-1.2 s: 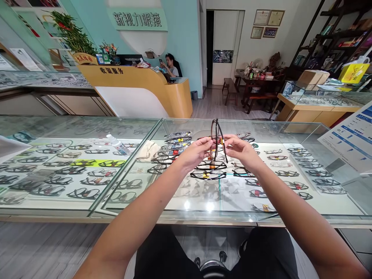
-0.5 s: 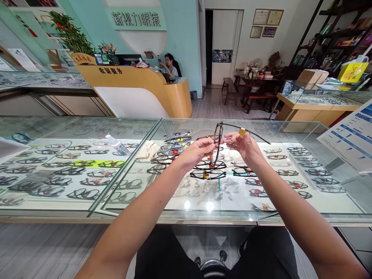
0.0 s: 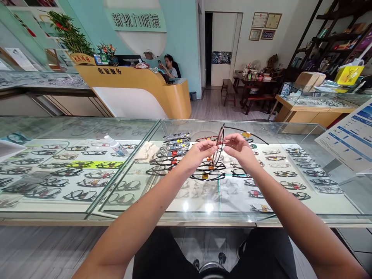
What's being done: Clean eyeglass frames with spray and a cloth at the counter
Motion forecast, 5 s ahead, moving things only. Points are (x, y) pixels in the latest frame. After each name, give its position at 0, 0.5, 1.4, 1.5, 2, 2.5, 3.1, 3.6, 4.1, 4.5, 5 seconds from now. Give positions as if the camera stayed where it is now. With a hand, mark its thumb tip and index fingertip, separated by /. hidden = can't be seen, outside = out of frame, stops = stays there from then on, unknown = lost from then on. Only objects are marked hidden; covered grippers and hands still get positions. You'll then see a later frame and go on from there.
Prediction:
dark-framed eyeglasses with yellow tag: (221, 144) (222, 146) (214, 140) (211, 138) (206, 135) (215, 140) (221, 143) (222, 145) (222, 144) (222, 144) (218, 142)
left hand: (220, 148)/(217, 150) (222, 149)/(218, 150) (216, 142)/(211, 144) (213, 139)/(209, 141) (208, 134)/(204, 138) (218, 144)/(214, 145) (224, 151)/(219, 150) (226, 153)/(221, 152) (225, 152)/(221, 152) (225, 151)/(221, 151) (221, 148)/(218, 148)
right hand: (223, 148)/(226, 141) (222, 150)/(226, 140) (235, 151)/(234, 142) (235, 151)/(234, 142) (249, 136)/(249, 133) (232, 155)/(234, 140) (229, 155)/(232, 142) (224, 154)/(230, 146) (224, 153)/(230, 147) (224, 154)/(230, 148) (221, 153)/(226, 149)

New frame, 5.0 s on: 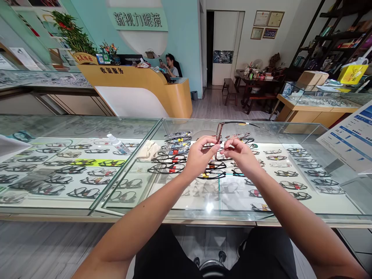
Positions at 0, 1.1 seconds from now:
left hand: (222, 147)/(219, 146) (220, 144)/(214, 156)
right hand: (222, 152)/(227, 148) (216, 159)/(212, 154)

